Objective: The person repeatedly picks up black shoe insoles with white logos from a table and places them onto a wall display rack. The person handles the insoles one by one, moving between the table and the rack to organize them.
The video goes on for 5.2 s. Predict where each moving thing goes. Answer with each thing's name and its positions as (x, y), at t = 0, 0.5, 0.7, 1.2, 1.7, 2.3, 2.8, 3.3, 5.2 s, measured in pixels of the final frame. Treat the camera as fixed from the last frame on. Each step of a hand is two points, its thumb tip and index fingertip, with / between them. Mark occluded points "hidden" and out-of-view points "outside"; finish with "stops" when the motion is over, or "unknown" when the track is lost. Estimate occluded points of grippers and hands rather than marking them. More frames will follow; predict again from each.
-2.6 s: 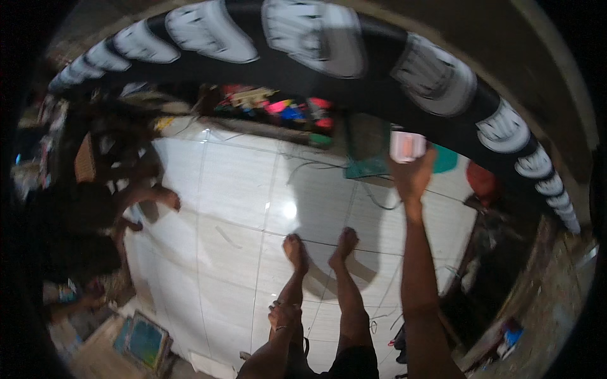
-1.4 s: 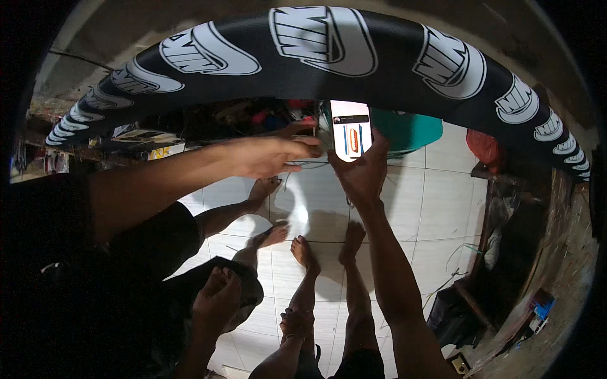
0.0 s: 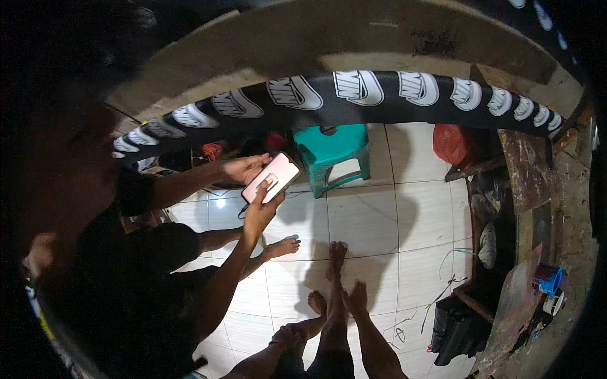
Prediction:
left hand: (304, 313)/(296, 306) (281, 340)/(277, 335) (283, 351)/(282, 341) (302, 357)/(302, 350) (324, 372)/(318, 363) (335, 371)/(329, 361) (332, 370)/(328, 358) (334, 369)/(327, 359) (291, 372)/(293, 370)
right hand: (342, 290)/(357, 282) (370, 350)/(376, 354) (380, 325)/(381, 326) (405, 303)/(404, 304) (423, 289)/(423, 290) (417, 280)/(417, 278) (416, 288)/(416, 288) (425, 290)/(424, 292) (416, 334)/(423, 330)

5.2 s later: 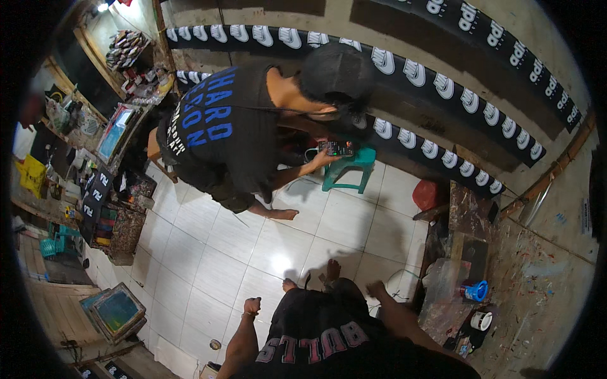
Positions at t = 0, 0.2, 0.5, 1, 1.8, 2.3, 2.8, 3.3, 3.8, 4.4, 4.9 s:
left hand: (260, 297)/(260, 300) (248, 299)/(249, 300) (250, 302)/(252, 304) (241, 292)/(242, 292) (249, 300)/(253, 297) (250, 303)/(255, 299) (254, 299)/(256, 296) (273, 293)/(274, 291) (306, 287)/(307, 286) (284, 279)/(282, 281) (221, 279)/(225, 284)
right hand: (366, 290)/(372, 289) (307, 249)/(307, 247) (280, 272)/(282, 267) (348, 297)/(349, 298) (321, 276)/(327, 272) (330, 284)/(331, 287) (333, 282)/(335, 284) (346, 276)/(349, 278) (369, 261)/(370, 263) (330, 238)/(332, 240) (259, 219)/(262, 221)

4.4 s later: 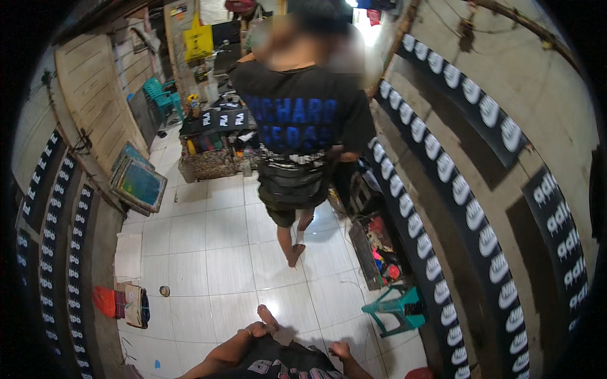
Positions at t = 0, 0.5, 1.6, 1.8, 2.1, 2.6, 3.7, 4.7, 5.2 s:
black FILA insole sheet: (240, 119) (240, 119) (240, 119) (240, 119) (240, 119) (240, 119) (240, 119) (244, 126) (234, 108)
black FILA insole sheet: (206, 119) (206, 119) (206, 119) (206, 119) (206, 119) (206, 119) (206, 119) (207, 132) (200, 124)
left hand: (271, 332)/(267, 330) (233, 279)/(231, 284) (187, 216)/(189, 218) (176, 198)/(178, 201) (188, 166)/(189, 168) (195, 145)/(196, 150) (195, 124)/(196, 127) (200, 136)/(197, 138) (198, 126)/(198, 129)
right hand: (331, 344)/(329, 346) (306, 281)/(306, 284) (246, 201)/(248, 200) (230, 183)/(231, 187) (217, 177)/(222, 181) (232, 159)/(235, 160) (232, 158)/(233, 160) (254, 130)/(256, 130) (243, 104)/(247, 106)

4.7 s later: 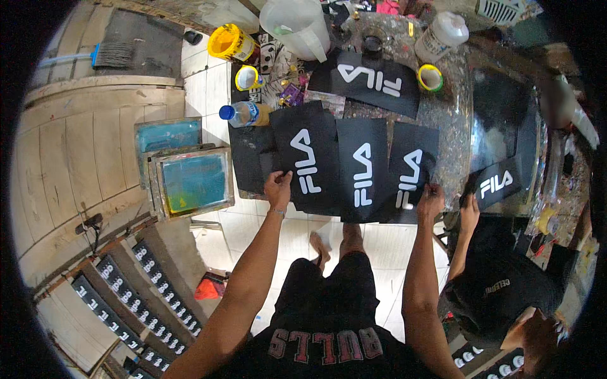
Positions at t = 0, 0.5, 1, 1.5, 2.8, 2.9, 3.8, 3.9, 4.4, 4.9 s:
black FILA insole sheet: (411, 175) (410, 209) (246, 257) (211, 300) (118, 372) (119, 368) (130, 367) stops
black FILA insole sheet: (306, 161) (288, 194) (222, 313) (255, 353) (206, 351) (203, 349) (188, 358) (188, 361) (179, 358) (117, 373)
left hand: (290, 174)/(282, 174) (288, 214)/(288, 210) (222, 311)/(227, 312) (258, 358)/(257, 360) (209, 355)/(209, 356) (206, 353)/(207, 354) (194, 364)/(194, 364) (192, 367)/(191, 368) (190, 365)/(189, 365) (183, 354)/(182, 354)
right hand: (427, 187)/(431, 187) (439, 203)/(444, 197) (234, 248)/(235, 231) (203, 293)/(199, 289) (110, 371)/(110, 369) (111, 368)/(111, 366) (174, 352)/(171, 348) (177, 356)/(174, 351) (168, 358)/(168, 356) (105, 367)/(105, 366)

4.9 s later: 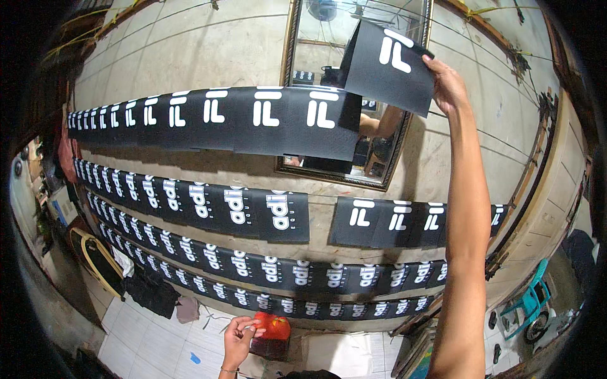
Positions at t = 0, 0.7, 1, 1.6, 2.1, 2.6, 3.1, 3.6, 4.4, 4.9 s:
black FILA insole sheet: (393, 64) (373, 123) stops
left hand: (252, 328)/(249, 320) (258, 347)/(261, 342) (265, 365)/(266, 363) outside unknown
right hand: (423, 59)/(418, 62) (425, 166)/(431, 154) (353, 361)/(358, 361) unknown

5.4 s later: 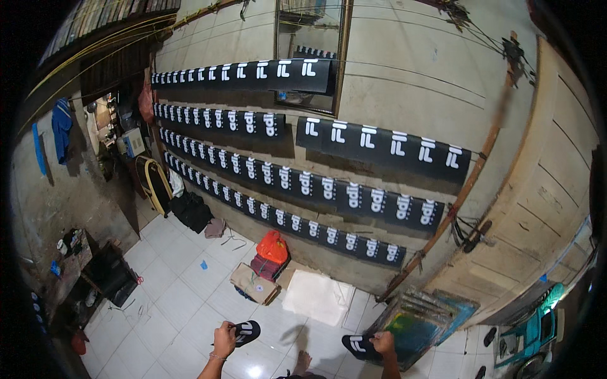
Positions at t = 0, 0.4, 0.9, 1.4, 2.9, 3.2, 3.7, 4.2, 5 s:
black FILA insole sheet: (245, 332) (257, 272) (251, 214) (259, 205) (287, 167) (294, 171) (383, 46) (383, 84) hidden
black FILA insole sheet: (359, 345) (352, 150) (342, 38) (351, 46) (343, 75) (343, 75) (343, 75) (343, 75) hidden
left hand: (235, 327)/(233, 325) (243, 271)/(242, 270) (240, 220)/(240, 220) (249, 205)/(248, 206) (274, 175)/(273, 171) (278, 181)/(278, 176) (285, 192)/(287, 191) (286, 203)/(288, 204) (298, 306)/(300, 301)
right hand: (369, 338)/(377, 340) (378, 148)/(381, 157) (362, 31)/(364, 33) (371, 39)/(373, 42) (311, 178)/(316, 168) (315, 180)/(317, 178) (403, 37)/(403, 39) (399, 75)/(405, 69) (304, 367)/(304, 375)

